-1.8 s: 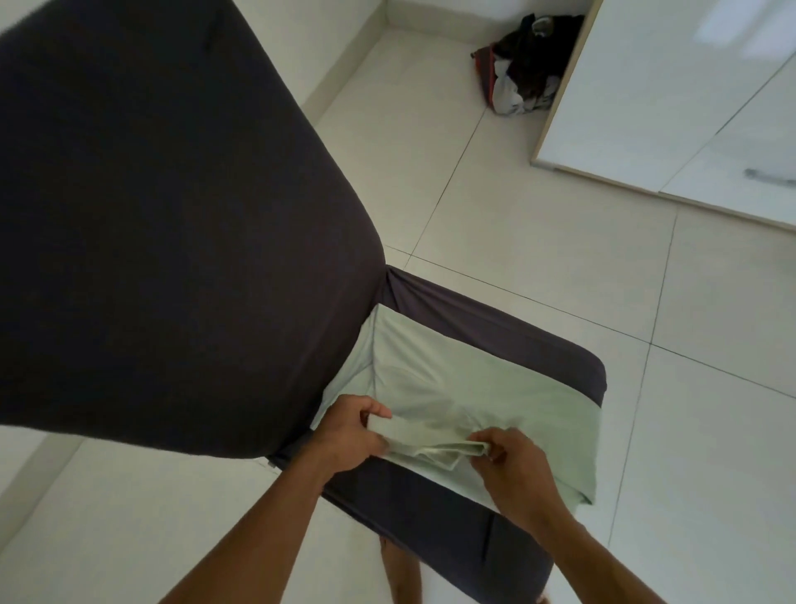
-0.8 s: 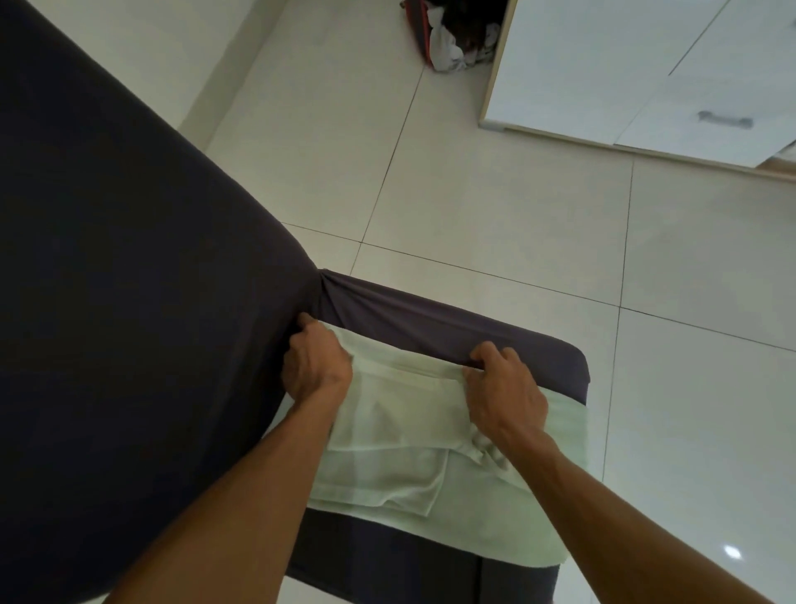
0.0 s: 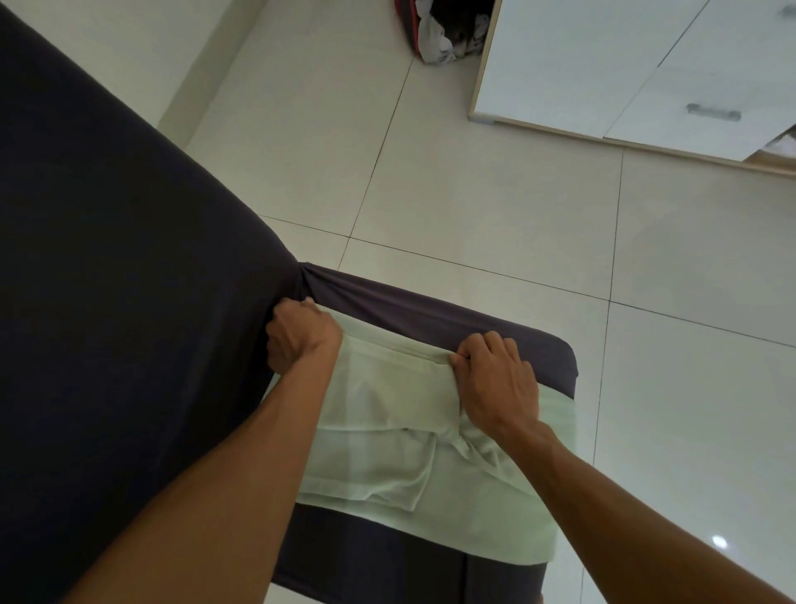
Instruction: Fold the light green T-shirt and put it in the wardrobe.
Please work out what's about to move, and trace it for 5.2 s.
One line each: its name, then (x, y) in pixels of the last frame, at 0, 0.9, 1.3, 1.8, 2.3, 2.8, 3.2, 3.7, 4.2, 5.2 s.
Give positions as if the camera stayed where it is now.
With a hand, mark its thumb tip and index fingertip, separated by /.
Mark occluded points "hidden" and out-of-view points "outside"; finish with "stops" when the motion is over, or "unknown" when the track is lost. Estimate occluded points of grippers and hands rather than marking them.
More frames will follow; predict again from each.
light green T-shirt: (423, 433) (436, 433) (422, 434) (417, 424) (428, 424) (442, 447) (467, 455) (559, 485) (644, 509) (541, 491)
left hand: (302, 300)/(295, 312) (451, 424)/(433, 402) (390, 422)/(373, 388) (416, 445)/(397, 389) (435, 461)/(391, 439) (544, 550)/(550, 582) (563, 513)/(540, 517) (641, 544)/(648, 535) (758, 577)/(739, 573) (485, 533)/(487, 550)
right hand: (456, 349)/(463, 358) (492, 483)/(500, 474) (450, 469)/(436, 419) (466, 471)/(451, 435) (550, 419)/(543, 387) (562, 422)/(568, 389) (570, 450)/(569, 420) (658, 483)/(644, 475) (773, 503)/(749, 481) (524, 422)/(533, 423)

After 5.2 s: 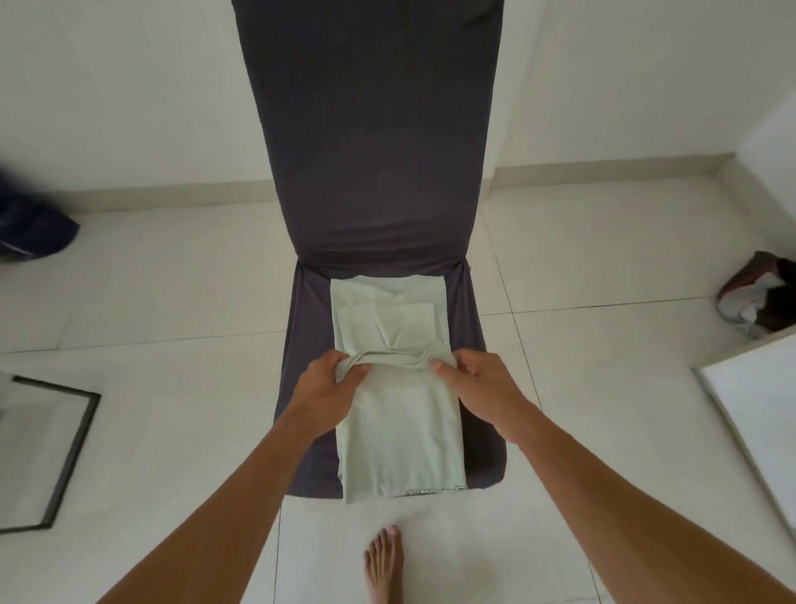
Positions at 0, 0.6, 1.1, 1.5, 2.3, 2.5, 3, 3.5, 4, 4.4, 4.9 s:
light green T-shirt: (398, 392) (394, 358) (394, 357) (394, 354) (394, 359) (395, 360) (393, 355) (381, 322) (392, 352) (378, 381) (388, 289)
left hand: (368, 362)/(357, 375) (362, 286)/(358, 295) (363, 289)/(345, 291) (352, 338)/(348, 351) (350, 409)/(345, 427) (346, 419)/(342, 430) (392, 392)/(378, 396) (430, 344)/(401, 343) (375, 300)/(383, 320) (327, 321)/(337, 337) (322, 264)/(333, 272)
right hand: (432, 362)/(433, 374) (418, 288)/(418, 297) (420, 290)/(430, 289) (432, 339)/(436, 345) (440, 406)/(452, 407) (446, 412)/(455, 412) (440, 408)/(449, 416) (398, 395)/(390, 391) (422, 366)/(404, 408) (437, 362)/(409, 379) (443, 257)/(435, 264)

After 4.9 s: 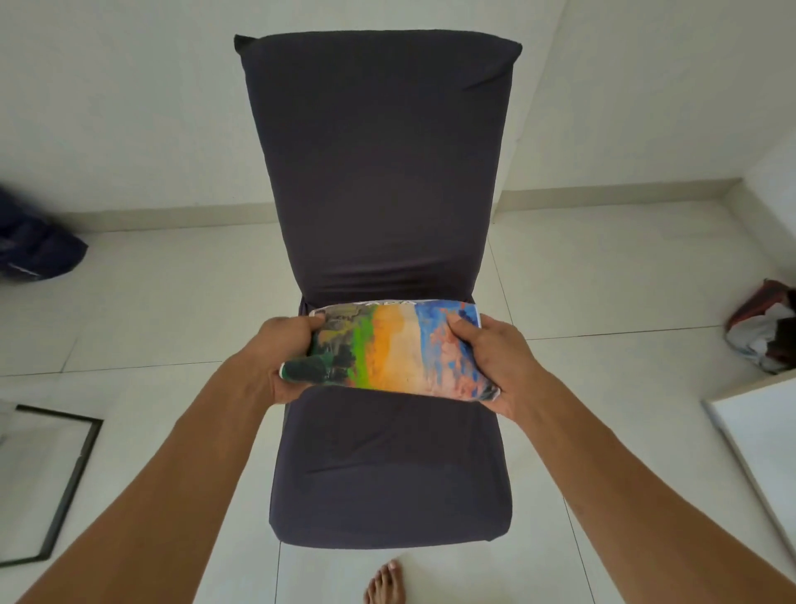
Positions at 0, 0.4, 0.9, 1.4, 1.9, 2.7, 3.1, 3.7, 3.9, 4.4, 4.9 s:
light green T-shirt: (392, 349) (396, 435) (397, 435) (394, 432) (394, 431) (394, 427) (444, 456) hidden hidden hidden hidden
left hand: (325, 323)/(336, 330) (335, 471)/(345, 488) (341, 411)/(340, 430) (330, 400)/(322, 417) (347, 416)/(335, 437) (365, 408)/(364, 406) (418, 416)/(425, 401) unknown
right hand: (448, 319)/(439, 324) (441, 480)/(443, 473) (450, 419)/(453, 430) (447, 407)/(457, 414) (434, 406)/(439, 431) (428, 409)/(432, 427) (478, 421)/(476, 439) unknown

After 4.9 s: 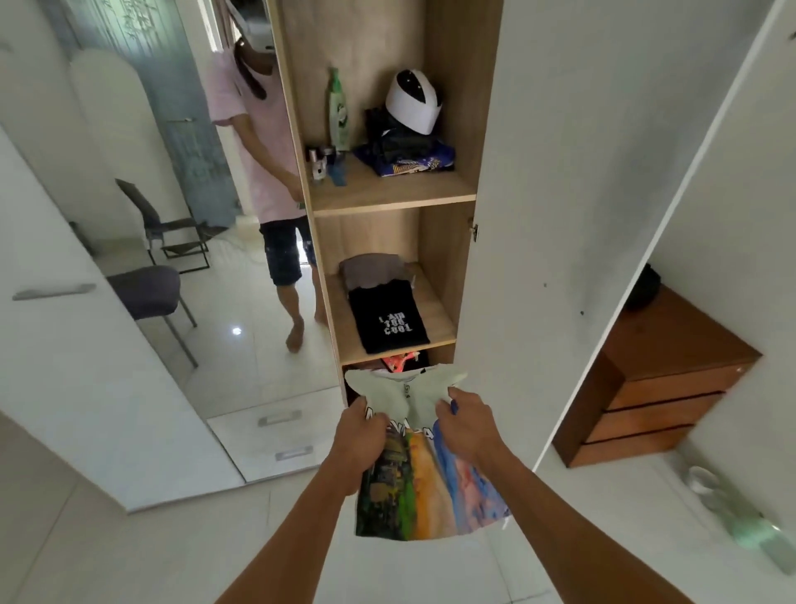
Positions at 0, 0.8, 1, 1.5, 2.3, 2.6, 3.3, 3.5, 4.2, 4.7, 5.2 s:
light green T-shirt: (417, 448) (396, 306) (391, 308) (385, 303) (386, 309) (387, 312) (387, 317) stops
left hand: (382, 417)/(392, 405) (382, 284)/(379, 285) (376, 290)/(373, 289) (372, 286)/(367, 279) (376, 314)/(372, 320) (375, 318)/(369, 331) (367, 331)/(364, 337) (367, 332)/(364, 338) (381, 317)/(371, 312) (373, 321)/(360, 323) (374, 301)/(364, 299)
right hand: (443, 405)/(453, 419) (407, 281)/(405, 285) (401, 283)/(402, 283) (396, 282)/(398, 279) (404, 310)/(407, 309) (404, 309)/(405, 313) (410, 322)/(417, 320) (408, 326)/(418, 325) (395, 316)/(401, 306) (405, 318)/(411, 310) (417, 303)/(417, 299)

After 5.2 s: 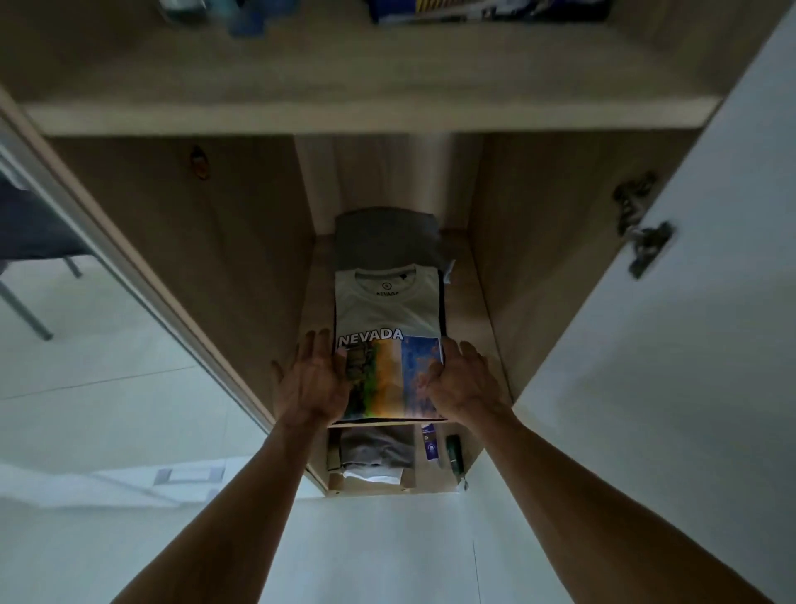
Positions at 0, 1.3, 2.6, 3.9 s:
white wardrobe door: (696, 361) (696, 361) outside outside

